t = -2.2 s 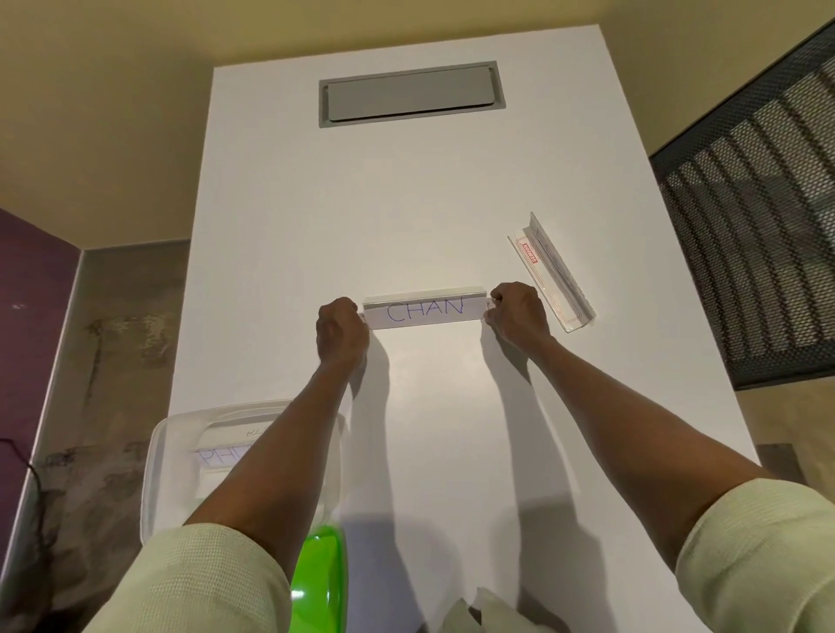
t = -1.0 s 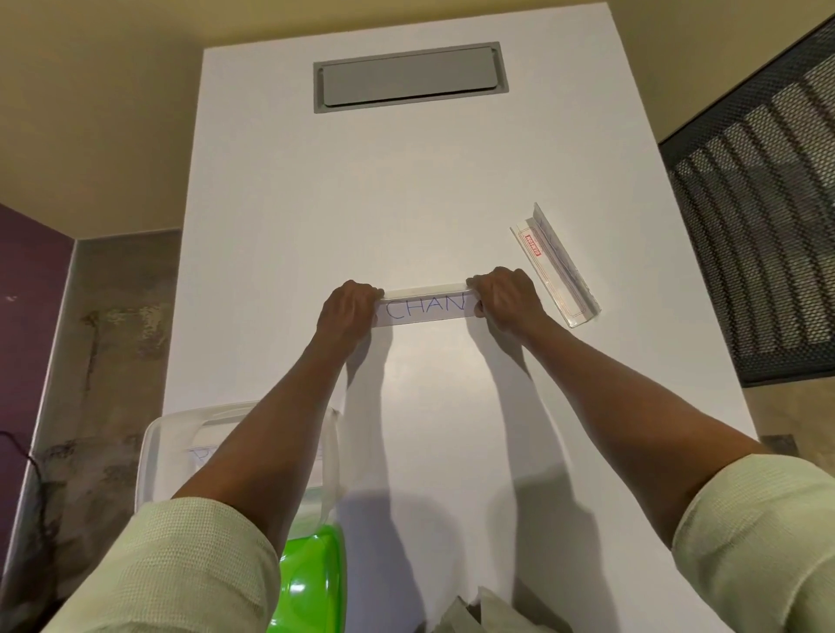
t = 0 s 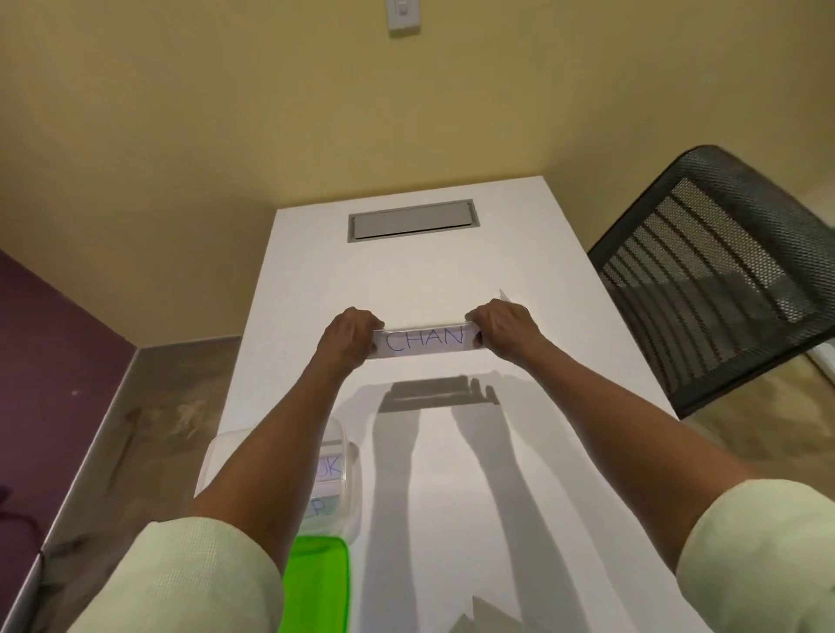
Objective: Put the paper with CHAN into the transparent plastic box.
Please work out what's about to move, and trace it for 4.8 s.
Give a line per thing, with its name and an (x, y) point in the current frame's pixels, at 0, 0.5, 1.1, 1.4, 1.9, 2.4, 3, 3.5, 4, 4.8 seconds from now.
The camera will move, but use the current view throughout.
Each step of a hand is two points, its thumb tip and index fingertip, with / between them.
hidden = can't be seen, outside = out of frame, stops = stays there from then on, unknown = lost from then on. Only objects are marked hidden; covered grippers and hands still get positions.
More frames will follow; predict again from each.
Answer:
CHAN paper name card: (425, 339) (413, 347) (359, 376) (324, 394) (294, 431) (302, 462) (305, 488) (312, 500) (313, 502) (309, 489)
left hand: (364, 341)/(375, 331) (346, 370)/(359, 351) (263, 401)/(287, 377) (223, 423)/(245, 397) (198, 472)/(211, 441) (214, 504)/(226, 469) (211, 492)/(231, 480) (221, 500)/(239, 488) (222, 496)/(239, 491) (237, 472)/(237, 449)
right hand: (482, 334)/(478, 327) (482, 358)/(482, 348) (419, 392)/(418, 378) (378, 410)/(380, 398) (327, 453)/(333, 431) (325, 477)/(329, 454) (320, 488)/(318, 469) (324, 493)/(320, 481) (324, 484)/(321, 479) (304, 469)/(315, 454)

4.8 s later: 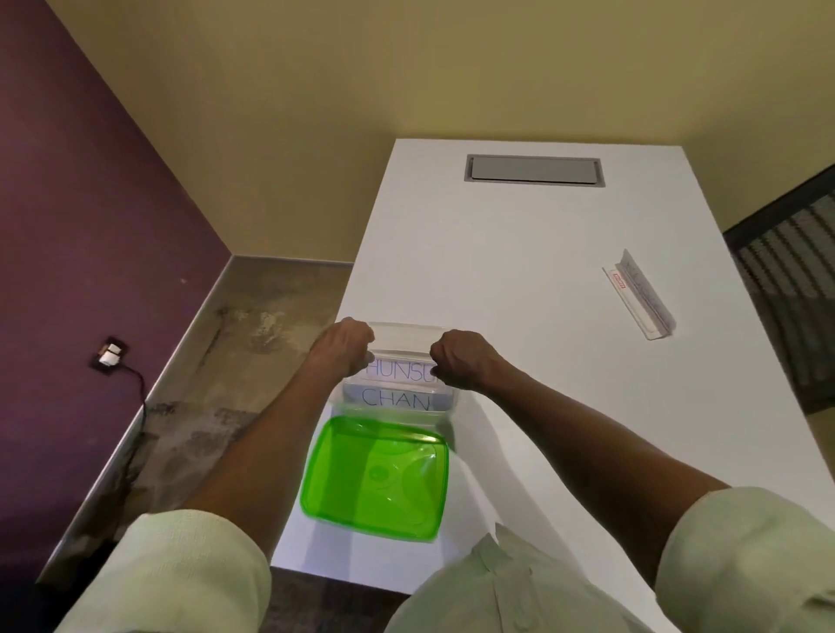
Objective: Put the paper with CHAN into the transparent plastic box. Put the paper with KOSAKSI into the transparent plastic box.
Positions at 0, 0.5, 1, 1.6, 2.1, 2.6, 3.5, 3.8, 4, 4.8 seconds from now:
KOSAKSI paper name card: (639, 296) (639, 296) (639, 296) (639, 296) (639, 296) (639, 296) (639, 296) (648, 298) (647, 297) (649, 269)
left hand: (372, 353)/(371, 336) (423, 317)/(418, 294) (499, 292)/(487, 266) (592, 284)/(579, 262) (622, 291)/(609, 280) (616, 276)/(603, 274) (630, 246)/(634, 249) (634, 252)/(634, 260) (635, 250)/(643, 257) (613, 231)/(611, 232)
right hand: (435, 363)/(443, 354) (502, 330)/(513, 330) (598, 320)/(610, 319) (699, 340)/(715, 334) (724, 335)/(736, 333) (714, 338)/(735, 343) (693, 338)/(685, 346) (681, 336)/(685, 338) (682, 336)/(680, 337) (700, 301)/(692, 305)

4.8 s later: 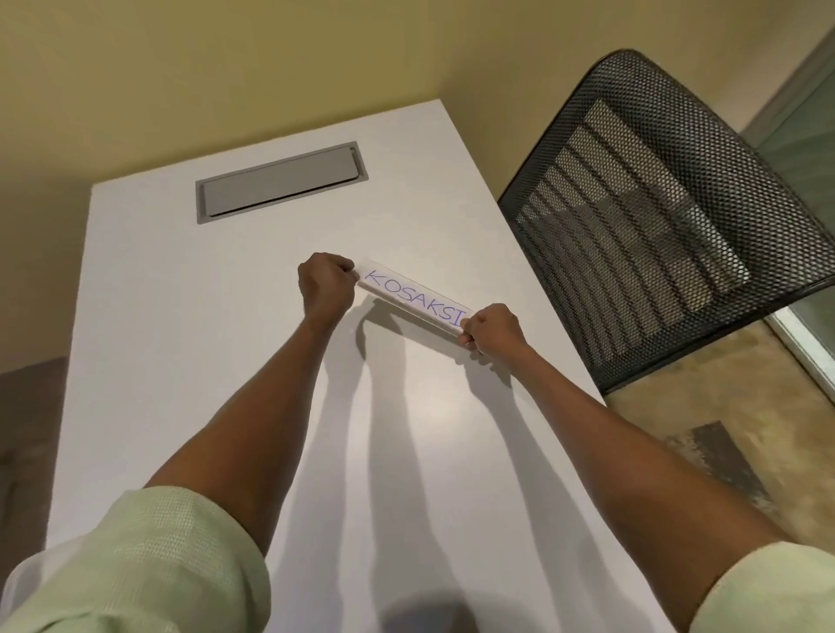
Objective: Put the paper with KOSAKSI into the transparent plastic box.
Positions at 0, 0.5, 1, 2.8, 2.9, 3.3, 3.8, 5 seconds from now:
KOSAKSI paper name card: (414, 299) (411, 312) (420, 352) (423, 365) (422, 365) (424, 364) (424, 365) (346, 402)
left hand: (351, 275)/(352, 275) (350, 323)/(339, 312) (363, 364)/(356, 357) unknown
right hand: (471, 327)/(464, 336) (479, 330)/(494, 344) (487, 359)/(501, 373) (480, 363)/(472, 346) (481, 363)/(471, 345) (483, 356)/(474, 348) (483, 355)/(477, 357) (453, 387)/(451, 392)

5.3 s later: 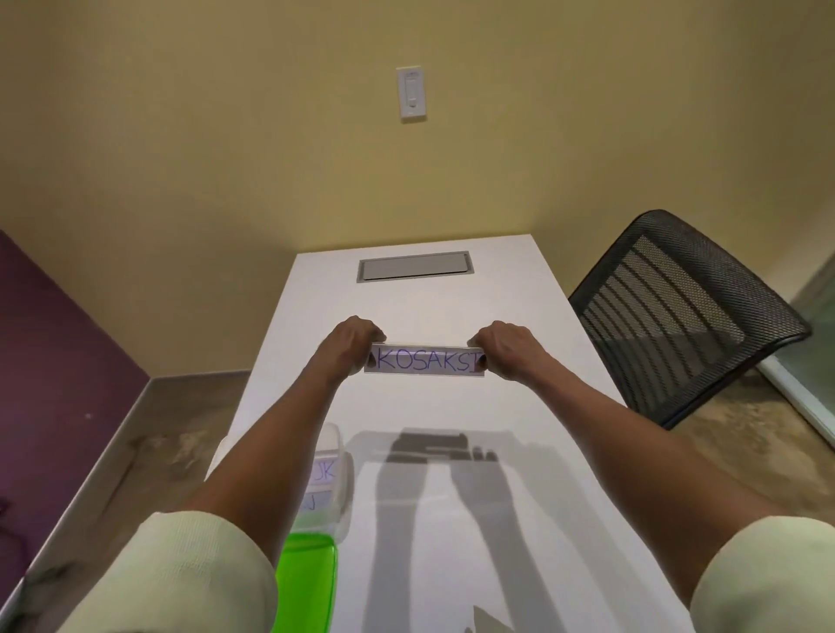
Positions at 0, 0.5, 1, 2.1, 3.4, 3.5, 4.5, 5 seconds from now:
KOSAKSI paper name card: (424, 360) (330, 389) (274, 418) (273, 464) (282, 470) (282, 470) (276, 473) (276, 473)
transparent plastic box: (320, 483) (320, 483) (320, 483) (320, 483) (320, 483) (320, 483) (320, 483) (295, 483)
left hand: (361, 351)/(374, 356) (260, 383)/(286, 367) (213, 401)/(234, 401) (221, 454)/(239, 449) (238, 456)/(249, 456) (236, 455)/(248, 454) (201, 451)/(201, 454) (202, 482)/(202, 485)
right hand: (491, 359)/(492, 359) (397, 380)/(396, 378) (335, 411)/(343, 403) (322, 446)/(321, 440) (308, 439)/(318, 446) (306, 438)/(316, 445) (318, 430)/(313, 436) (335, 465)/(344, 457)

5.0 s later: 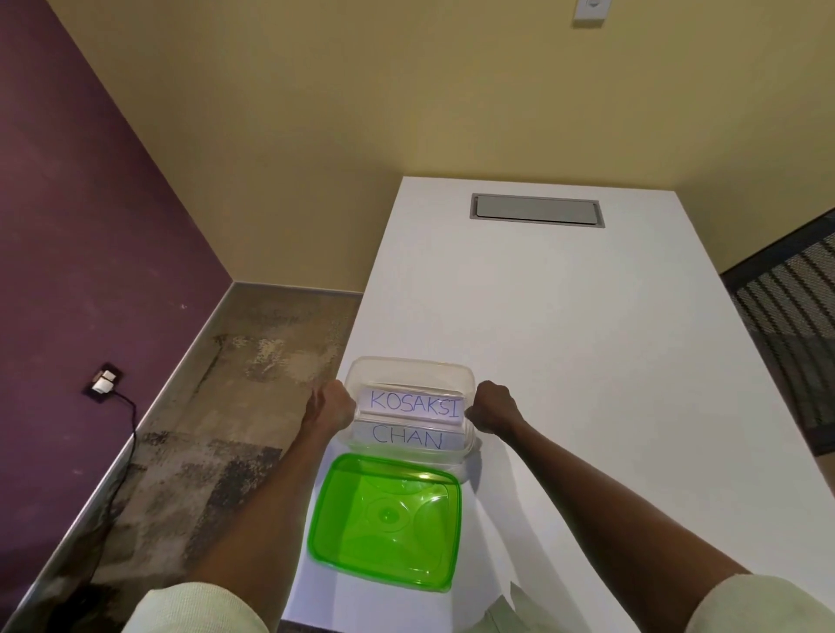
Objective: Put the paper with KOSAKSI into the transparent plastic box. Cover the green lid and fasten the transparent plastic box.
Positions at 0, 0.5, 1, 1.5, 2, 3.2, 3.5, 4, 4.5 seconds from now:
transparent plastic box: (408, 414) (408, 413) (449, 387) (557, 360) (603, 362) (589, 376) (591, 375) (588, 382) (588, 382)
left hand: (342, 399)/(338, 400) (333, 404)/(338, 405) (375, 375)/(382, 376) (480, 346)/(494, 350) (525, 344)/(536, 345) (516, 360)/(523, 369) (522, 350)/(534, 347) (470, 351)/(477, 350) (384, 420)/(379, 406)
right hand: (478, 409)/(482, 402) (478, 416)/(481, 409) (531, 392)/(535, 387) (651, 371)/(657, 366) (699, 378)/(714, 374) (671, 386)/(686, 381) (661, 369)/(668, 372) (634, 341)/(628, 337) (520, 403)/(511, 408)

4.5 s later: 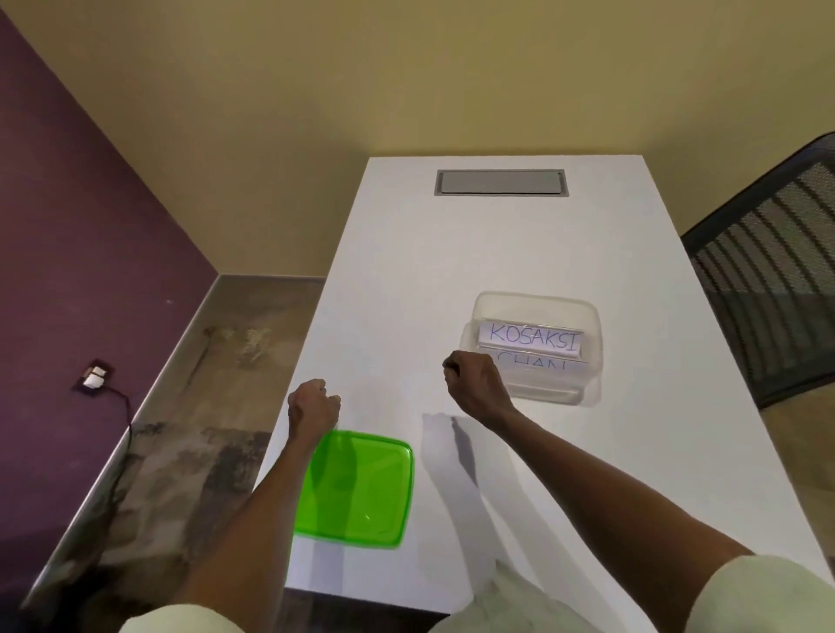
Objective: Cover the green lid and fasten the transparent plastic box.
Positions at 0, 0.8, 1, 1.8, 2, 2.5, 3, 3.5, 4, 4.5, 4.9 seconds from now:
green plastic lid: (352, 487) (353, 487) (352, 487) (394, 399) (421, 367) (494, 296) (522, 276) (533, 277) (540, 291) (541, 314) (535, 329)
left hand: (334, 395)/(327, 382) (307, 465)/(290, 459) (295, 461)/(291, 455) (333, 379)/(332, 380) (363, 343)/(351, 334) (408, 248)/(423, 276) (457, 258)/(445, 272) (470, 285)/(475, 283) (481, 290)/(468, 275) (480, 317)/(486, 300) (472, 334)/(481, 323)
right hand: (455, 370)/(449, 376) (419, 477)/(417, 476) (420, 486)/(417, 479) (454, 404)/(467, 393) (476, 373)/(493, 356) (564, 304)/(568, 297) (626, 269)/(621, 262) (650, 300)/(639, 262) (614, 303)/(631, 289) (607, 337)/(618, 312) (597, 352)/(604, 331)

